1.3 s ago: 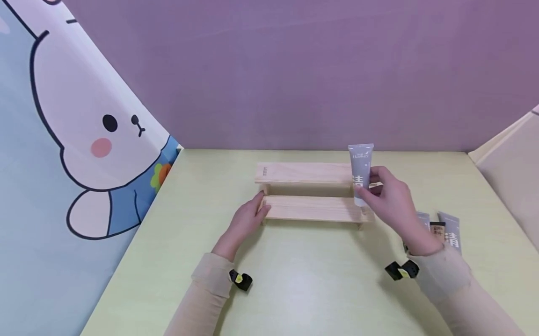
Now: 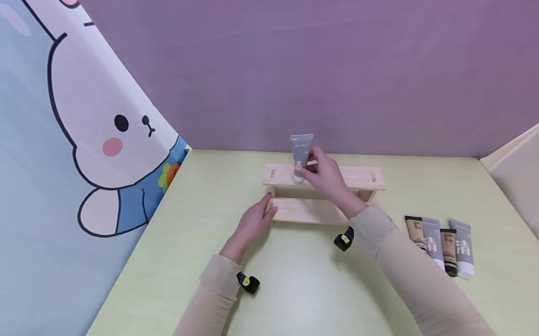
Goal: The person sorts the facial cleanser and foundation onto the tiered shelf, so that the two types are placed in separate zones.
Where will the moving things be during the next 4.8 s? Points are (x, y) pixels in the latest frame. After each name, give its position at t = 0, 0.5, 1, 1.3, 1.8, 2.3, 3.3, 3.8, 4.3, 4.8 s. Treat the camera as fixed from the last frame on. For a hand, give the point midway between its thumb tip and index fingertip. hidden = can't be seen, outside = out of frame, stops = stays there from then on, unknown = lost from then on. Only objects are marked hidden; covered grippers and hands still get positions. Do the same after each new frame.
gray facial cleanser tube: (463, 247) (463, 247) (463, 247) (463, 247) (463, 247) (463, 247) (463, 253) (472, 244) (466, 233) (450, 225)
right hand: (298, 162) (302, 166) (338, 196) (369, 208) (419, 231) (459, 250) (464, 261) (471, 256) (461, 244) (446, 234)

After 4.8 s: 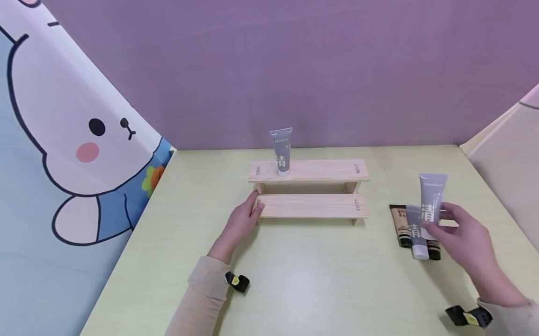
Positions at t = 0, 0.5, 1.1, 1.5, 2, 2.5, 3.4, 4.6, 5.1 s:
gray facial cleanser tube: (431, 204) (413, 194) (386, 178) (366, 166) (340, 153) (326, 151) stops
right hand: (430, 214) (412, 203) (384, 188) (364, 176) (335, 163) (322, 160) (375, 178) (413, 234) (410, 235)

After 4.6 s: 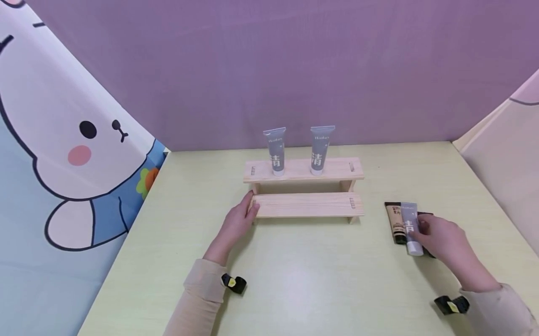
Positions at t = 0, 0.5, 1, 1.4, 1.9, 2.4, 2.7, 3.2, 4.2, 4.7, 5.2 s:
gray facial cleanser tube: (411, 228) (410, 228) (411, 223) (411, 213) (399, 194) (381, 173) (368, 163) (351, 151) (346, 149) stops
right hand: (412, 234) (409, 235) (411, 227) (411, 218) (398, 198) (378, 177) (365, 170) (348, 159) (357, 159) (389, 189) (420, 214)

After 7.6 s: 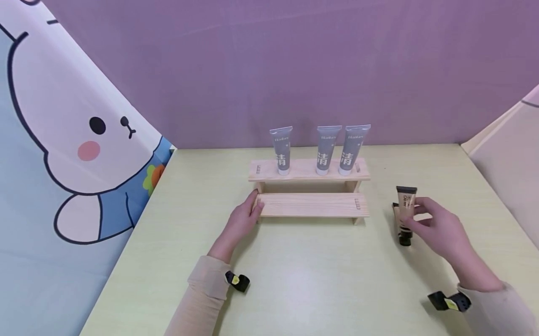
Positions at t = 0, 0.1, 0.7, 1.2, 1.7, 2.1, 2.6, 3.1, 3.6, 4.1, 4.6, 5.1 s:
beige foundation tube with black cap: (406, 209) (397, 206) (325, 197) (297, 193) stops
beige foundation tube with black cap: (403, 231) (403, 231) (403, 231) (403, 231) (403, 231) (403, 231) (403, 231) (403, 231) (398, 222) (397, 220) (393, 212) (380, 203)
right hand: (404, 211) (395, 207) (324, 200) (295, 197) (304, 193) (340, 205) (384, 213) (406, 216) (399, 223) (398, 223) (393, 213) (380, 203)

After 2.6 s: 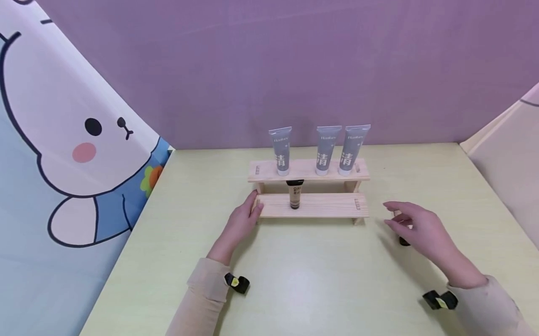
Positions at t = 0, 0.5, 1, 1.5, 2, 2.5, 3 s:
beige foundation tube with black cap: (402, 227) (402, 227) (400, 223) (399, 221) (395, 214) (383, 206) (353, 195)
right hand: (384, 213) (406, 217) (399, 223) (398, 223) (393, 213) (380, 203) (350, 195)

